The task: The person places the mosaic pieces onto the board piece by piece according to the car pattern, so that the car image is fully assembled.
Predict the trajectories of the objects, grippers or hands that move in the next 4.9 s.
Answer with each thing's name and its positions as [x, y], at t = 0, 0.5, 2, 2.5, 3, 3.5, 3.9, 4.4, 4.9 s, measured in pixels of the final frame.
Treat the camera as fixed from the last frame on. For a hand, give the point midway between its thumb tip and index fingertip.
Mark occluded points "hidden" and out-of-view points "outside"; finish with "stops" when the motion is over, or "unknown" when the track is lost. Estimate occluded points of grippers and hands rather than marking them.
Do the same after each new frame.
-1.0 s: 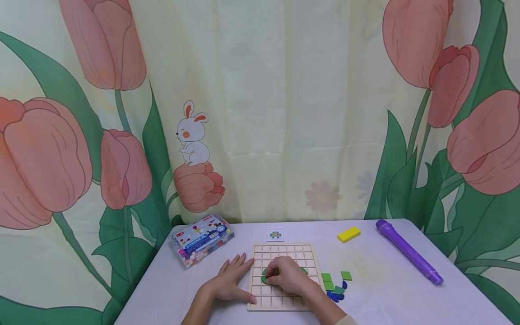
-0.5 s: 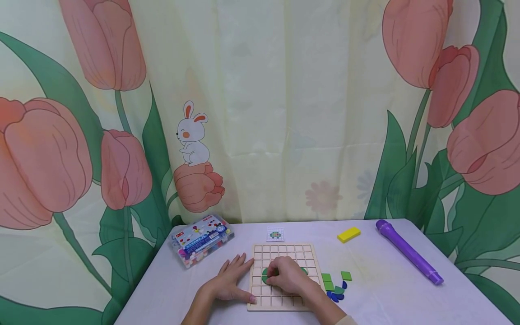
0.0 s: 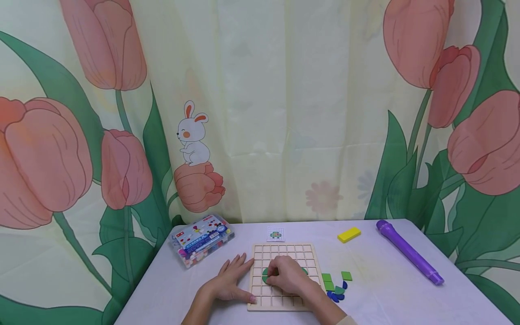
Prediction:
light green square tile: [327, 277] [327, 277] [327, 277] [327, 277] [326, 277] [326, 276] [325, 275] [325, 271] [318, 264]
right hand: [269, 282] [279, 271] [323, 264] [327, 273] [328, 277] [328, 277] [328, 277] [326, 270] [319, 263]

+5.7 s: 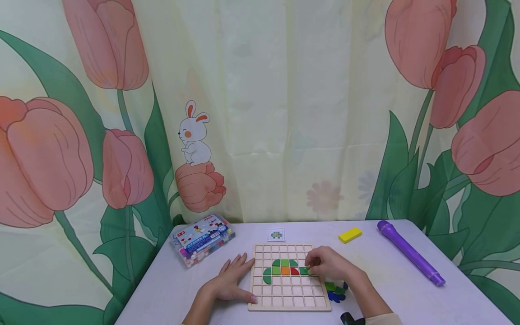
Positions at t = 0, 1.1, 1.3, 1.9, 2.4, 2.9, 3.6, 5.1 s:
light green square tile: [309, 270] [282, 272] [278, 275] [277, 280] stops
right hand: [311, 271] [285, 272] [280, 275] [279, 283] [277, 279] [293, 262] [319, 263] [331, 284]

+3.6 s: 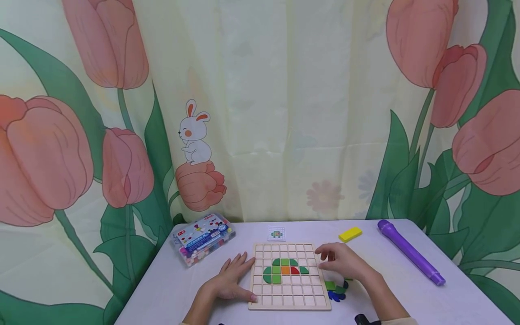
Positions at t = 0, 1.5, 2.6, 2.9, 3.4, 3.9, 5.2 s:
light green square tile: [331, 284] [329, 281] [315, 268] [310, 268] [293, 268] [287, 266] [286, 278]
right hand: [319, 263] [331, 283] [316, 269] [310, 268] [295, 267] [288, 267] [286, 280]

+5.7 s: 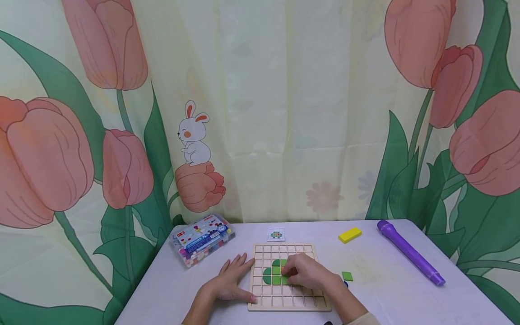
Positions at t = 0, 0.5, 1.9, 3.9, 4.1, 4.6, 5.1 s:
light green square tile: [347, 276] [347, 276] [347, 276] [340, 267] [337, 264] [324, 262] [309, 263]
right hand: [286, 282] [291, 271] [337, 266] [342, 267] [339, 265] [327, 263] [312, 264]

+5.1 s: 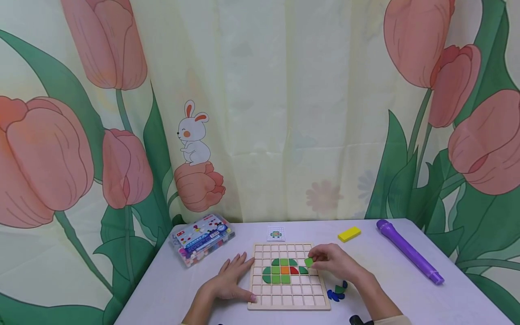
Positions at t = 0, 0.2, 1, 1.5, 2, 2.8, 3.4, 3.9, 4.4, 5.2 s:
light green square tile: [309, 262] [305, 264] [296, 273] [295, 277] stops
right hand: [311, 263] [307, 265] [298, 275] [297, 280] [297, 281] [298, 283] [301, 275] [316, 263] [329, 266] [342, 287]

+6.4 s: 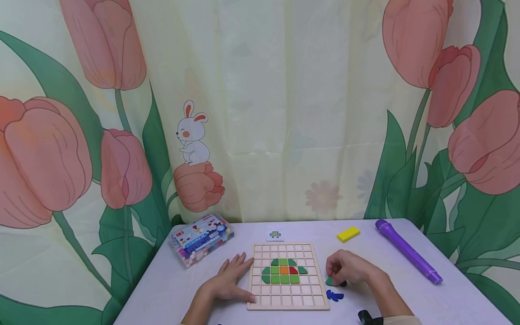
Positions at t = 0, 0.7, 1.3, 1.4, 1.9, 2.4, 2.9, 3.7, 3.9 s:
dark green quarter-circle tile: [330, 282] [325, 273] [317, 265] [315, 264] [307, 266] [304, 274] [304, 279] stops
right hand: [333, 281] [329, 273] [319, 264] [317, 263] [309, 264] [307, 273] [306, 279] stops

